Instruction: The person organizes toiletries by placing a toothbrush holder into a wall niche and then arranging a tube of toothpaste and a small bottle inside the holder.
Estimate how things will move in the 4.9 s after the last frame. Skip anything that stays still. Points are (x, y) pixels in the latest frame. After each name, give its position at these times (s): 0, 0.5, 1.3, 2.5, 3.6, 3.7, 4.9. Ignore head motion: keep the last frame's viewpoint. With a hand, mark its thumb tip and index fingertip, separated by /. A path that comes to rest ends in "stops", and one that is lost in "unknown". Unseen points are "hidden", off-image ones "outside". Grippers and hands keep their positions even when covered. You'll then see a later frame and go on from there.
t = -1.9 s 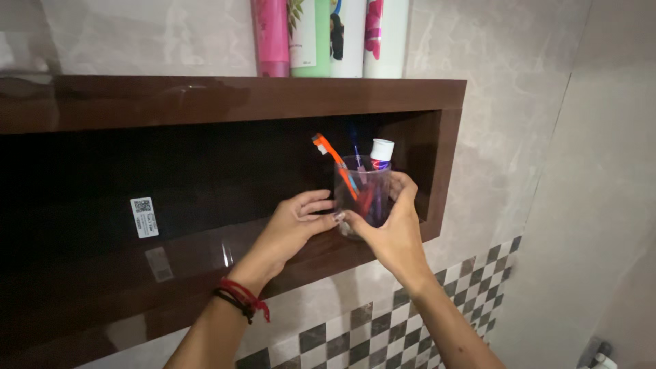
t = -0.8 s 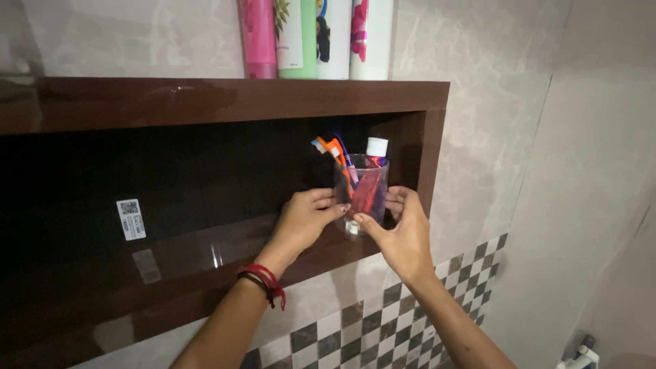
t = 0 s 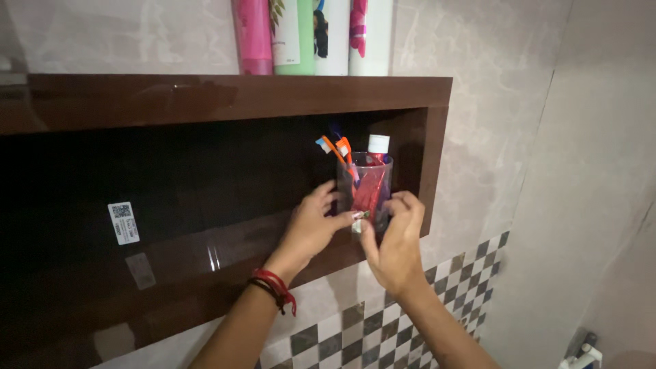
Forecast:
clear cup with toothbrushes and toothpaste: (365, 191) (364, 189) (364, 192) (369, 194) (372, 196) (368, 196) (320, 196)
left hand: (353, 216)/(333, 181) (352, 213)/(331, 180) (340, 221)/(330, 184) (337, 223)/(342, 194) (339, 226)/(339, 200) (331, 217)/(329, 197) (242, 246)/(239, 229)
right hand: (365, 221)/(388, 197) (360, 221)/(384, 192) (360, 219)/(387, 191) (361, 222)/(390, 189) (366, 225)/(392, 191) (363, 224)/(388, 196) (272, 257)/(272, 247)

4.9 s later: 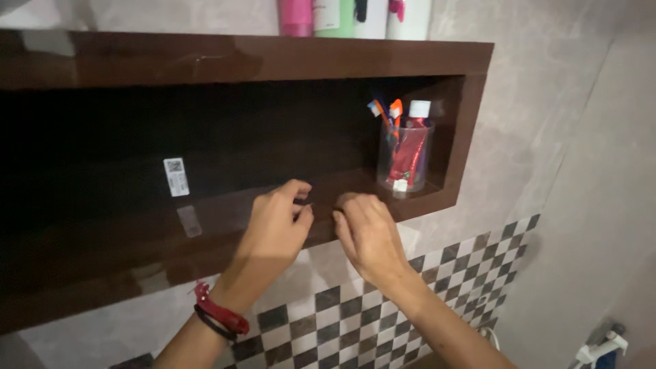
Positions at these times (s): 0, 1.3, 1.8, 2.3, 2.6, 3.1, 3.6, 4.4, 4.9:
left hand: (310, 202)/(308, 186) (217, 243)/(201, 212) (192, 236)/(170, 203) (161, 213)/(150, 176) (119, 224)/(117, 177) (33, 333)/(49, 282) outside outside outside
right hand: (337, 216)/(339, 207) (246, 234)/(243, 219) (223, 220)/(220, 209) (198, 186)/(198, 172) (176, 206)/(167, 186) (81, 313)/(71, 293) outside outside outside

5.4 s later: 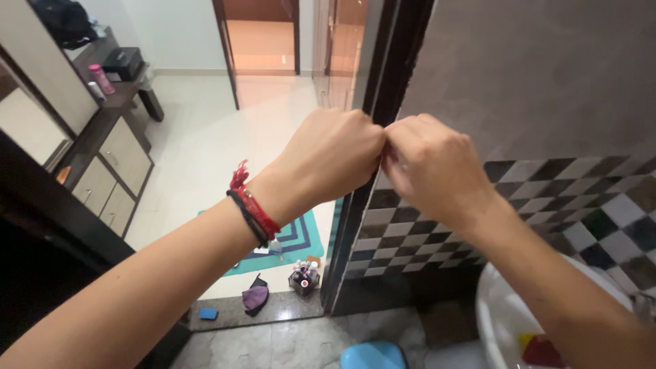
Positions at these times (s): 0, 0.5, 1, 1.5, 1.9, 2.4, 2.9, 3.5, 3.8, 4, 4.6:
left hand: (364, 151)/(356, 158) (302, 171)/(298, 178) (245, 166)/(241, 173) (220, 160)/(215, 164) (222, 162)/(215, 164) (237, 158)/(231, 160) (252, 160)/(250, 160) (260, 172)/(254, 166) (263, 172)/(261, 158) (262, 173)/(262, 158) (263, 189)/(268, 172)
right hand: (386, 150)/(392, 145) (322, 171)/(329, 165) (267, 170)/(272, 160) (236, 164)/(242, 153) (232, 163)/(238, 154) (248, 156)/(254, 148) (265, 158)/(272, 153) (268, 168)/(270, 160) (267, 172)/(267, 153) (268, 175)/(269, 157) (265, 195)/(271, 175)

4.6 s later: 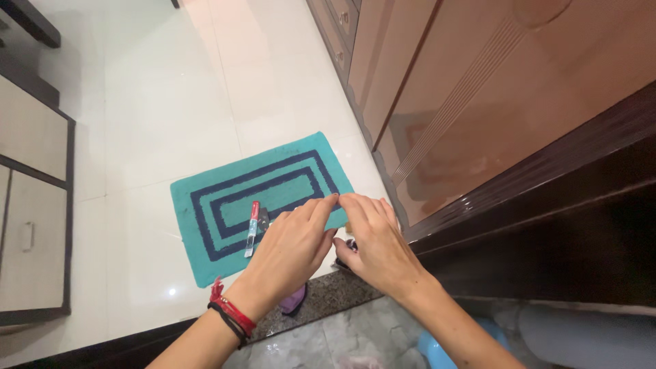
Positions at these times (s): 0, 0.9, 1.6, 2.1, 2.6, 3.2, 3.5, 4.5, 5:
left hand: (332, 234)/(333, 196) (330, 245)/(334, 218) (334, 250)/(339, 235) (322, 255)/(329, 243) (329, 257)/(333, 244) (329, 261)/(331, 250) (320, 255)/(323, 246) (319, 266)/(324, 242) (323, 275)/(327, 248)
right hand: (337, 242)/(340, 200) (337, 251)/(337, 219) (338, 254)/(343, 229) (364, 237)/(371, 230) (363, 235)/(363, 240) (360, 240)/(356, 246) (352, 240)/(349, 244) (355, 259)/(356, 240) (345, 267)/(356, 235)

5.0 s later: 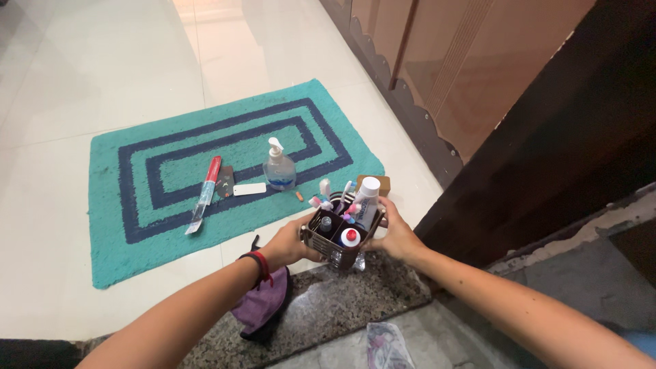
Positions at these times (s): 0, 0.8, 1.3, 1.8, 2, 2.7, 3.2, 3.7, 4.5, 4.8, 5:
brown slotted toothbrush caddy with toiletries: (341, 232) (342, 232) (343, 233) (342, 230) (341, 225) (330, 200) (314, 186) (301, 177) (277, 130) (262, 61) outside
left hand: (322, 263)/(328, 217) (325, 260)/(331, 228) (327, 260)/(327, 234) (324, 257)/(324, 231) (323, 250)/(324, 229) (313, 228)/(313, 208) (305, 219)/(307, 195) (292, 209)/(293, 186) (269, 170)/(268, 148) (254, 113)/(249, 87) (235, 46)/(236, 27)
right hand: (361, 250)/(376, 197) (366, 247)/(370, 210) (367, 247)/(367, 214) (366, 248)/(366, 215) (365, 241)/(365, 212) (357, 216)/(355, 184) (343, 199)/(348, 167) (335, 188)/(336, 166) (308, 145)/(315, 127) (301, 77)/(306, 67) outside

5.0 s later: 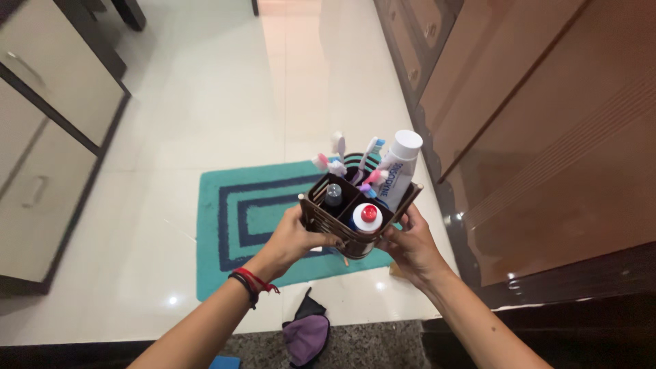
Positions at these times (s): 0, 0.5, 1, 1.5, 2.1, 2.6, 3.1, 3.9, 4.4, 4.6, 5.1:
brown slotted toothbrush caddy with toiletries: (355, 209) (390, 125) hidden hidden hidden hidden hidden hidden hidden hidden hidden
left hand: (338, 243)/(339, 220) (355, 199)/(346, 154) unknown
right hand: (386, 227)/(384, 194) (475, 145)/(441, 100) unknown

